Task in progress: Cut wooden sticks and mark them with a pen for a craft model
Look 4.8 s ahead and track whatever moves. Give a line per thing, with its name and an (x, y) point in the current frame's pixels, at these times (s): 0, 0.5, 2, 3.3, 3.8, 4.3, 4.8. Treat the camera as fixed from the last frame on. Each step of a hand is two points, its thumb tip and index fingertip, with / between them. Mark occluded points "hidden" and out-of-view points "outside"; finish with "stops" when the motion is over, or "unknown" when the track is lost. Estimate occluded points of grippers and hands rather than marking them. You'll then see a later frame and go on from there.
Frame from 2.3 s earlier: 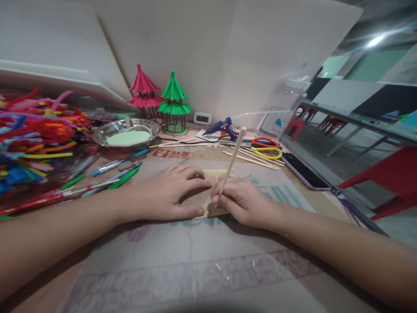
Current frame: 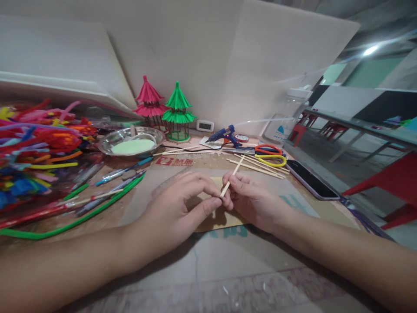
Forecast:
thin wooden stick: (233, 176) (232, 177) (247, 162) (252, 151) (241, 170) stops
yellow sandpaper sheet: (214, 204) (214, 205) (217, 201) (222, 201) (217, 202) stops
left hand: (221, 200)/(224, 209) (224, 204)/(223, 209) (229, 223)/(229, 219) (223, 233)/(227, 236) (215, 220)/(217, 204) stops
right hand: (229, 177)/(228, 189) (228, 181)/(225, 188) (233, 193)/(233, 199) (236, 173)/(236, 178) (226, 201)/(228, 210) (227, 197)/(230, 206) (227, 194)/(229, 202)

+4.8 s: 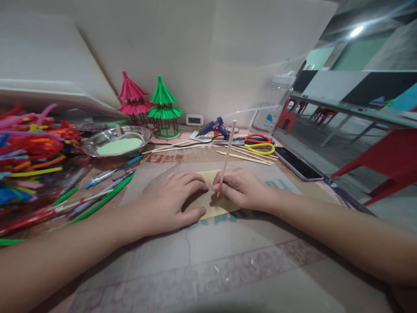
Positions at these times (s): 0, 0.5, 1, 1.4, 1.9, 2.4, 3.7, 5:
thin wooden stick: (226, 159) (224, 160) (223, 158) (230, 151) (222, 170) (223, 170) (226, 146) (223, 149)
left hand: (203, 210)/(207, 194) (203, 210)/(207, 194) (202, 210)/(207, 194) (203, 209)/(207, 194) (208, 201)/(213, 204) (211, 202)/(212, 207) (200, 198)/(201, 190) (202, 198)/(205, 190)
right hand: (215, 184)/(217, 193) (214, 184)/(216, 192) (213, 184)/(215, 193) (213, 171)/(218, 183) (214, 171)/(213, 176) (216, 179)/(214, 177) (213, 175)/(219, 182) (212, 182)/(214, 190)

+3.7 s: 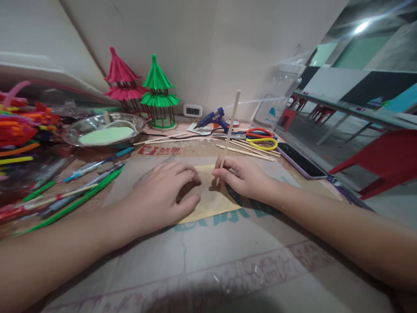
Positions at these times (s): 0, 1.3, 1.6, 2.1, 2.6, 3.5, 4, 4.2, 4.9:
thin wooden stick: (228, 138) (225, 142) (226, 146) (225, 147) (223, 146) (222, 152) (221, 151) (236, 144) (218, 158)
left hand: (197, 195)/(198, 186) (199, 196)/(203, 187) (199, 196)/(202, 188) (199, 196)/(201, 188) (199, 197)/(202, 189) (199, 197)/(200, 191) (199, 197)/(201, 191) (199, 193)/(202, 190) (206, 191)/(209, 197)
right hand: (212, 171)/(218, 179) (211, 178)/(213, 187) (210, 178)/(213, 188) (209, 179)/(213, 188) (210, 178)/(213, 188) (207, 180)/(212, 191) (206, 183)/(210, 193) (208, 169)/(214, 175) (213, 163)/(209, 171)

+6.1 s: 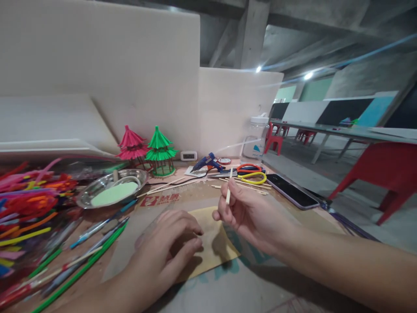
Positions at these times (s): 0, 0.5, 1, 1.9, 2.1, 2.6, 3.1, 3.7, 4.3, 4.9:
thin wooden stick: (173, 185) (173, 185) (174, 191) (218, 210) (217, 213) (219, 212) (229, 196) (215, 212) (211, 215) (214, 202)
left hand: (198, 239)/(201, 240) (165, 201)/(170, 200) (155, 203)/(164, 202) (206, 245)/(211, 252) (206, 244)/(212, 253) (207, 251)/(213, 254) (203, 253)/(206, 233) (200, 252)/(204, 236) (196, 253)/(202, 236) (201, 253)/(202, 237)
right hand: (226, 178)/(223, 198) (233, 178)/(228, 185) (224, 183)/(221, 188) (212, 208)/(212, 223) (209, 211)/(211, 227) (210, 213)/(214, 227) (212, 231)/(220, 239) (205, 237)/(210, 247) (205, 242)/(207, 251) (205, 230)/(207, 240)

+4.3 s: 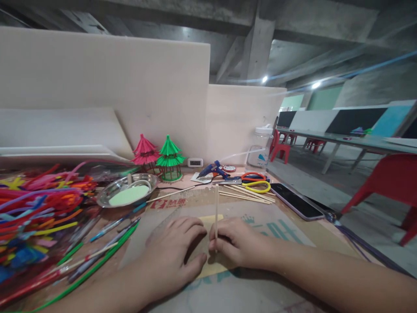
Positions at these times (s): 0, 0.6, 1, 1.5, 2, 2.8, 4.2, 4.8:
thin wooden stick: (216, 219) (219, 207) (217, 210) (233, 193) (227, 200) stops
yellow sandpaper sheet: (205, 245) (211, 246) (212, 245) (212, 248) (214, 253) stops
left hand: (202, 255)/(207, 240) (206, 255)/(207, 240) (208, 255)/(206, 243) (208, 260)/(210, 241) (209, 264)/(210, 246) stops
right hand: (210, 244)/(212, 253) (210, 234)/(212, 243) (210, 236)/(212, 245) (215, 220)/(217, 227) (215, 227)/(217, 234) (216, 226)/(217, 233) (215, 231)/(215, 238) (213, 231)/(213, 239)

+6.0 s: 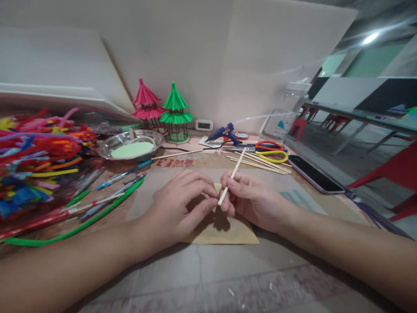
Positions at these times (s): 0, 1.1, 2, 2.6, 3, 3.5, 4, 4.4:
thin wooden stick: (233, 177) (247, 165) hidden hidden hidden hidden hidden hidden
thin wooden stick: (177, 154) (177, 154) (208, 154) (239, 172) (253, 154) (245, 166) (246, 167) (244, 160)
left hand: (215, 200)/(218, 206) (192, 173)/(196, 171) (179, 168)/(181, 169) (216, 200)/(215, 206) (213, 207)/(216, 199) (213, 215)/(213, 200) (214, 214)/(211, 203) (214, 215)/(217, 199)
right hand: (224, 180)/(224, 190) (241, 163)/(233, 166) (234, 162)/(228, 164) (239, 157)/(237, 172) (237, 163)/(238, 177) (238, 161)/(239, 180) (241, 160)/(240, 180) (227, 183)/(231, 193)

